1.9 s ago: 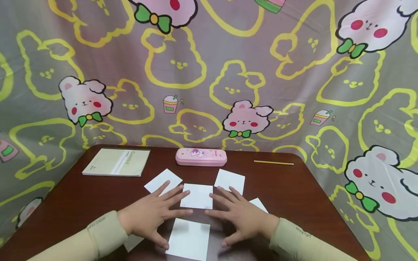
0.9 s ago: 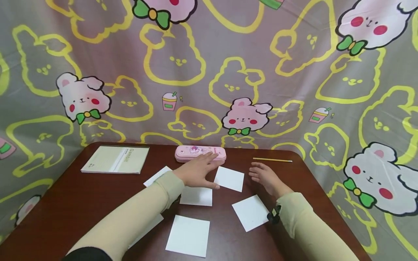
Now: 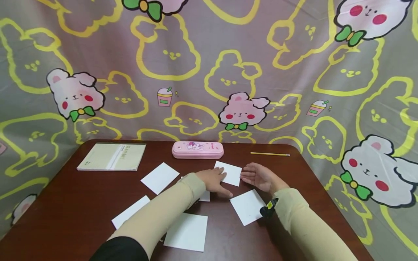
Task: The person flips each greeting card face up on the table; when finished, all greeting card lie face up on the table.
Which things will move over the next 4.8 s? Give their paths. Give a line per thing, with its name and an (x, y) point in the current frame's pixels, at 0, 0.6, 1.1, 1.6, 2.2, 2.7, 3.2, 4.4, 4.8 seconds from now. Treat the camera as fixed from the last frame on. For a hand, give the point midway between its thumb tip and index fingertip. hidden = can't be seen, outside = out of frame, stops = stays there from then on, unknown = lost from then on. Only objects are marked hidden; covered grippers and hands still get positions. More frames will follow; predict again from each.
greeting card with red calligraphy (师恩难忘): (228, 173) (228, 172) (229, 162) (232, 157) (230, 169) stops
left hand: (229, 184) (225, 183) (223, 166) (218, 159) (220, 169) (220, 177) (221, 180) (240, 225) (238, 225)
right hand: (245, 167) (240, 171) (243, 162) (245, 159) (242, 171) (242, 173) (242, 173) (261, 192) (258, 192)

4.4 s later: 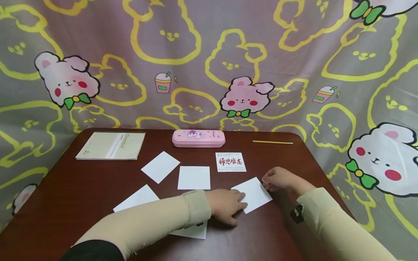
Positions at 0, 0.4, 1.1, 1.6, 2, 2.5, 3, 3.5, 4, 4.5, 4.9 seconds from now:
greeting card with plum blossoms: (252, 194) (253, 194) (247, 177) (240, 172) (237, 178) (236, 182) (235, 184) (236, 184) (229, 186) stops
left hand: (242, 216) (240, 216) (235, 182) (225, 164) (223, 167) (227, 194) (227, 195) (227, 195) (224, 183) (194, 182) (192, 186)
right hand: (263, 183) (261, 183) (261, 173) (255, 173) (251, 177) (249, 183) (250, 184) (250, 186) (248, 180) (220, 171) (214, 171)

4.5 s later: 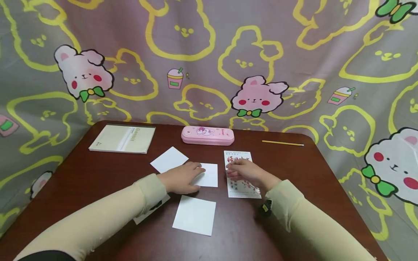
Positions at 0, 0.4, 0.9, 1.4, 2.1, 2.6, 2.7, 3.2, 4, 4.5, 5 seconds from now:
greeting card with sunflowers: (205, 175) (205, 175) (205, 175) (201, 174) (203, 169) (207, 154) (207, 154) (209, 154) (208, 157) stops
left hand: (202, 179) (199, 183) (197, 185) (197, 184) (199, 174) (192, 154) (192, 154) (195, 152) (200, 163) (200, 166) (196, 176)
right hand: (227, 169) (222, 169) (217, 170) (217, 165) (216, 168) (222, 161) (222, 161) (222, 158) (221, 163) (220, 166) (219, 176)

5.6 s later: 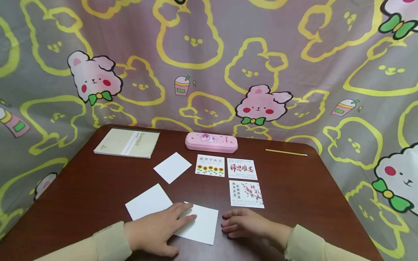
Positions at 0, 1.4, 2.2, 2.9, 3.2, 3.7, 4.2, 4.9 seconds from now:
greeting card with red calligraphy (桃李满天下): (197, 223) (205, 194) (209, 190) (209, 190) (209, 190) (205, 190) stops
left hand: (188, 231) (189, 194) (200, 199) (203, 203) (203, 202) (182, 179) (171, 175) (169, 179)
right hand: (224, 222) (221, 195) (223, 186) (213, 202) (212, 202) (208, 184) (192, 159) (180, 160)

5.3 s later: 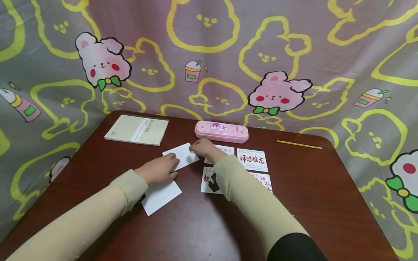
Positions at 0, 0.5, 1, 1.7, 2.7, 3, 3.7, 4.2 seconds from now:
greeting card with red calligraphy (老师您辛苦了): (181, 156) (181, 156) (181, 156) (183, 158) (182, 151) (180, 142) (184, 138) (182, 143)
left hand: (176, 170) (175, 170) (175, 170) (178, 169) (175, 156) (169, 143) (170, 136) (168, 140)
right hand: (190, 150) (187, 148) (186, 146) (186, 148) (191, 146) (195, 141) (188, 151) (194, 145)

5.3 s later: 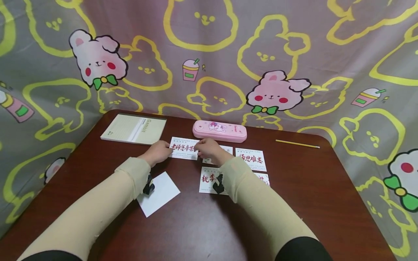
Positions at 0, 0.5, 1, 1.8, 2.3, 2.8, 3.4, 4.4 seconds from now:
greeting card with pink carnations: (158, 194) (158, 194) (158, 194) (158, 188) (156, 181) (154, 156) (168, 164) (178, 173)
left hand: (171, 151) (171, 150) (165, 185) (162, 197) (155, 186) (141, 162) (154, 160) (174, 182)
right hand: (194, 148) (194, 146) (178, 166) (169, 173) (163, 172) (174, 153) (185, 163) (193, 176)

